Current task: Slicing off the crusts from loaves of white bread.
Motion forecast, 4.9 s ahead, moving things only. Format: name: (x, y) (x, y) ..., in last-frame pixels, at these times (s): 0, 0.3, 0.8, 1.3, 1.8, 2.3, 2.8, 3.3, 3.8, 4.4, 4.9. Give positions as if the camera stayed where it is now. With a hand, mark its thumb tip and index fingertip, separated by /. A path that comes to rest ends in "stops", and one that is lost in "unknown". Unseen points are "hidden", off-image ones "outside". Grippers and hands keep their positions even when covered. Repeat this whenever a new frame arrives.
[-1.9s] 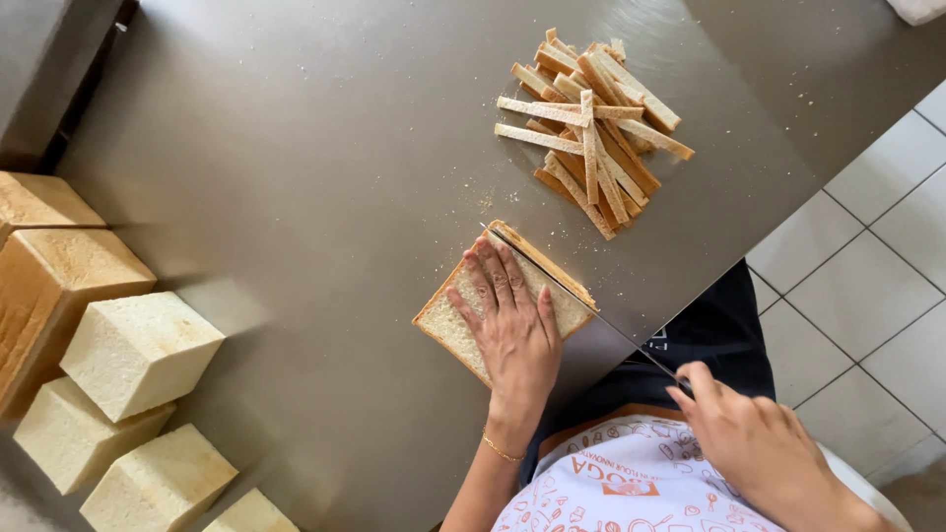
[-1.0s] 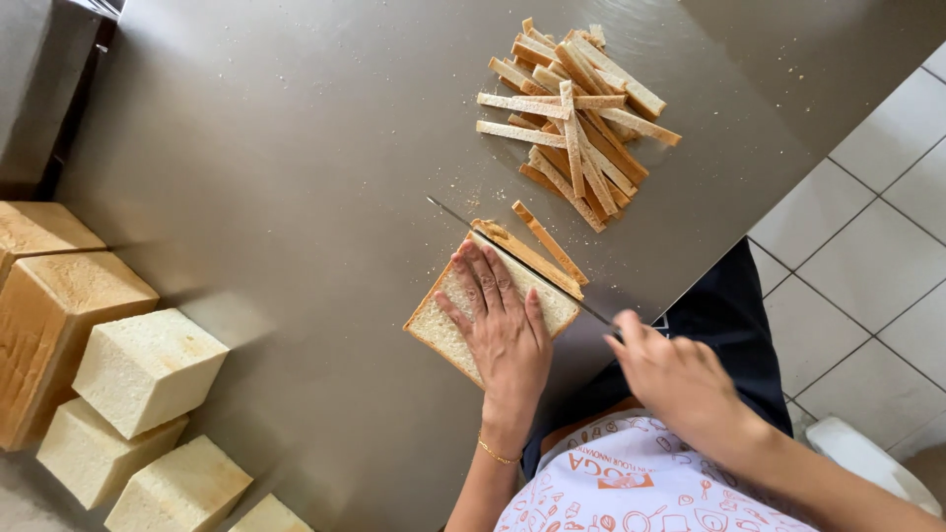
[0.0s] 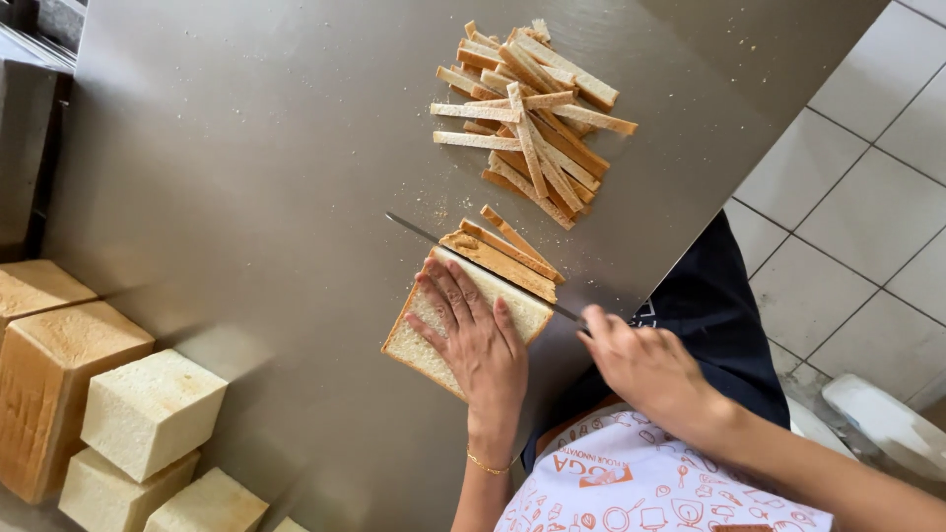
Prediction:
long bread knife with black handle: (511, 282) (550, 301) (559, 304) (517, 282) (502, 268) (533, 288) (568, 307) (528, 283) (523, 276) (529, 279) (563, 296)
right hand: (585, 336)/(601, 324) (628, 358)/(644, 348) (632, 362)/(647, 348) (589, 330)/(600, 314) (578, 312)/(585, 300) (599, 335)/(615, 324) (636, 364)/(643, 345) (591, 332)/(599, 313) (590, 320)/(607, 318) (598, 320)/(614, 318) (628, 345)/(637, 331)

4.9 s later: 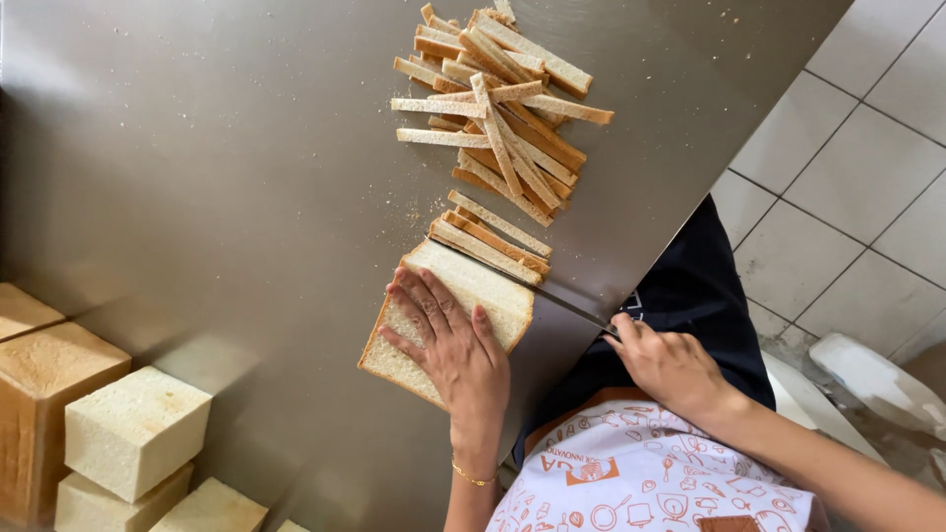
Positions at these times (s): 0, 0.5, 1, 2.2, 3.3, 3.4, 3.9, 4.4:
long bread knife with black handle: (544, 293) (525, 285) (519, 281) (505, 233) (489, 220) (490, 258) (497, 299) (481, 295)
block of sliced white bread: (445, 325) (444, 328) (439, 329) (438, 345) (438, 351) (438, 351) (441, 335) (442, 337)
pile of bread crust strips: (497, 109) (497, 109) (497, 109) (486, 154) (497, 153) (488, 147) stops
left hand: (475, 308)/(423, 269) (474, 308)/(421, 271) (473, 307)/(420, 272) (351, 285)/(395, 257) (420, 394)/(363, 376) (464, 352)/(409, 321) (481, 314)/(428, 274) (479, 311)/(428, 274)
right hand: (611, 340)/(621, 325) (592, 329)/(603, 315) (589, 328)/(598, 313) (567, 329)/(567, 317) (572, 309)/(573, 289) (580, 339)/(586, 316) (578, 373)/(589, 349) (561, 362)/(576, 347)

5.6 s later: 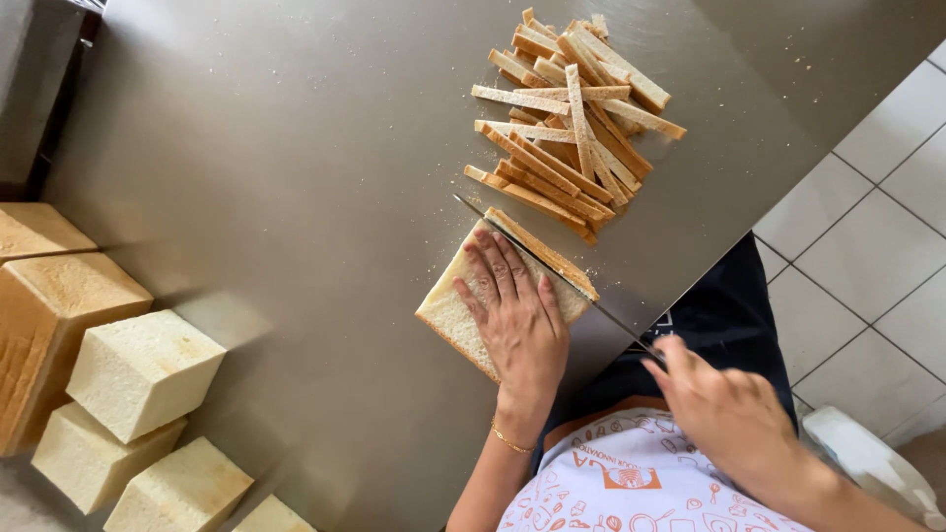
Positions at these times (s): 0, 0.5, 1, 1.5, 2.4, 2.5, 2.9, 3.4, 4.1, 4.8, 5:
long bread knife with black handle: (576, 291) (545, 268) (525, 253) (553, 269) (542, 260) (573, 285) (535, 253) (565, 279) (553, 266) (538, 257) (542, 260)
right hand: (653, 364)/(671, 350) (618, 330)/(638, 319) (598, 315)/(611, 298) (626, 330)/(646, 320) (612, 322)/(629, 309) (645, 344)/(667, 340) (614, 304)/(623, 296) (636, 337)/(655, 330) (622, 322)/(636, 312) (616, 315)/(617, 298) (611, 317)/(621, 304)

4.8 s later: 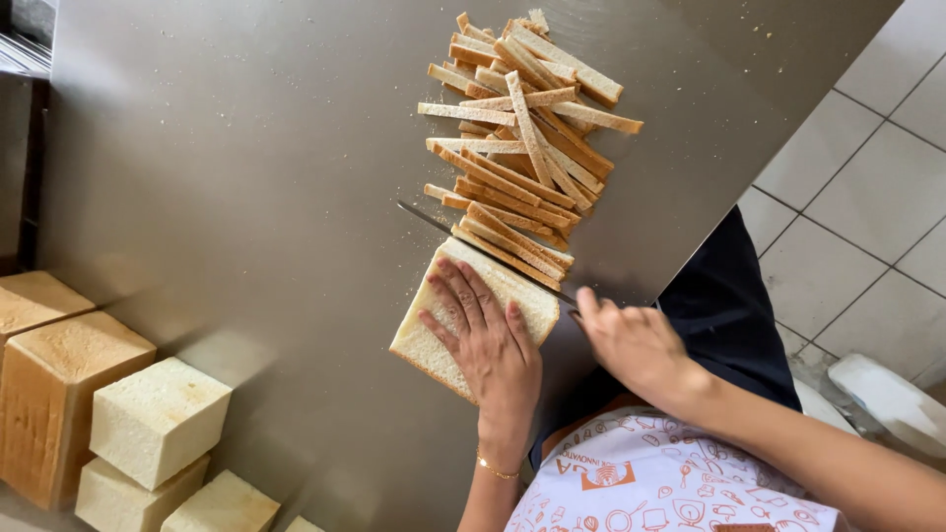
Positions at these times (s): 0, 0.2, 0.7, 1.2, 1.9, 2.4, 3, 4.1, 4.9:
long bread knife with black handle: (511, 269) (515, 271) (509, 266) (539, 280) (523, 272) (544, 280) (620, 313) (602, 290) (543, 185)
right hand: (594, 319)/(594, 302) (589, 322)/(598, 308) (580, 314)/(591, 300) (615, 330)/(625, 315) (594, 314)/(603, 294) (612, 327)/(619, 308) (696, 364)/(706, 350) (678, 333)/(683, 320) (596, 301)/(600, 292)

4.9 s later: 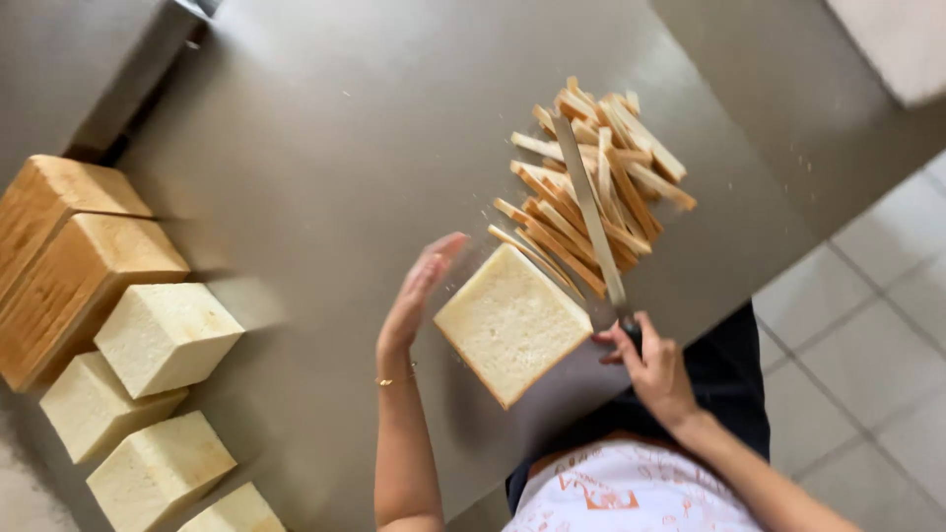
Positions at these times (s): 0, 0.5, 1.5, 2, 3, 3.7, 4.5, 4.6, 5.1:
long bread knife with black handle: (594, 229) (602, 231) (549, 224) (565, 294) (564, 298) (580, 317) (563, 296) (544, 278) (572, 308)
block of sliced white bread: (511, 324) (531, 318) (511, 316) (524, 307) stops
pile of bread crust strips: (591, 192) (596, 181) (585, 188) (612, 165) stops
left hand: (446, 265)/(463, 243) (450, 285)/(486, 270) (488, 351)/(431, 326) (567, 300)/(530, 256) stops
right hand: (616, 334)/(619, 331) (611, 325)/(624, 306) (613, 315)/(622, 306) (630, 377)/(645, 363) (633, 377)/(649, 363) (646, 395)/(663, 381) (625, 367)/(643, 357) (608, 347)/(623, 339) (634, 378)/(650, 366)

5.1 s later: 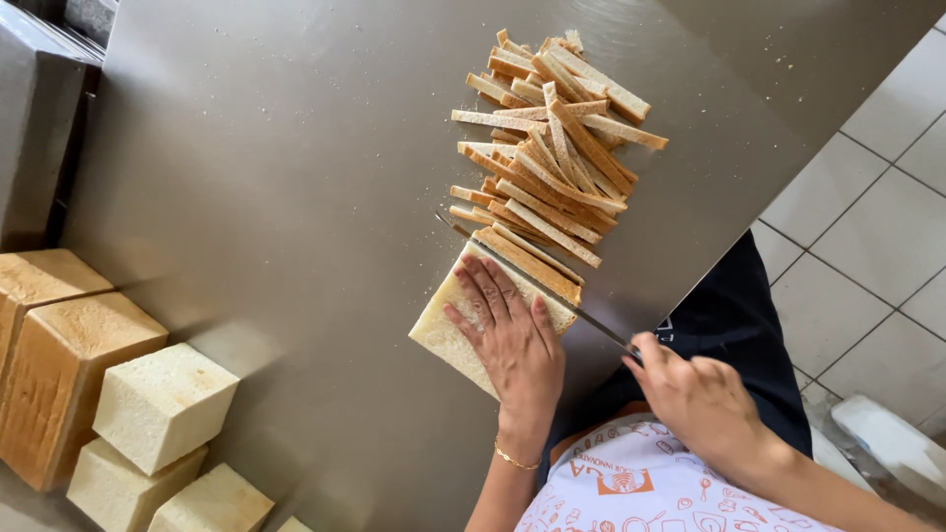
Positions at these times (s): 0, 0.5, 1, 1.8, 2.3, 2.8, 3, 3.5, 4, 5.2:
long bread knife with black handle: (553, 296) (569, 306) (529, 279) (560, 299) (526, 272) (524, 270) (531, 276) (527, 270) (557, 291) (572, 296)
right hand: (631, 359)/(647, 344) (646, 372)/(662, 357) (603, 339)/(618, 325) (634, 364)/(645, 344) (601, 332)/(609, 312) (601, 325)/(602, 304) (603, 334)/(610, 313) (596, 324)/(607, 307) (628, 344)/(646, 336) (640, 351)/(651, 339)

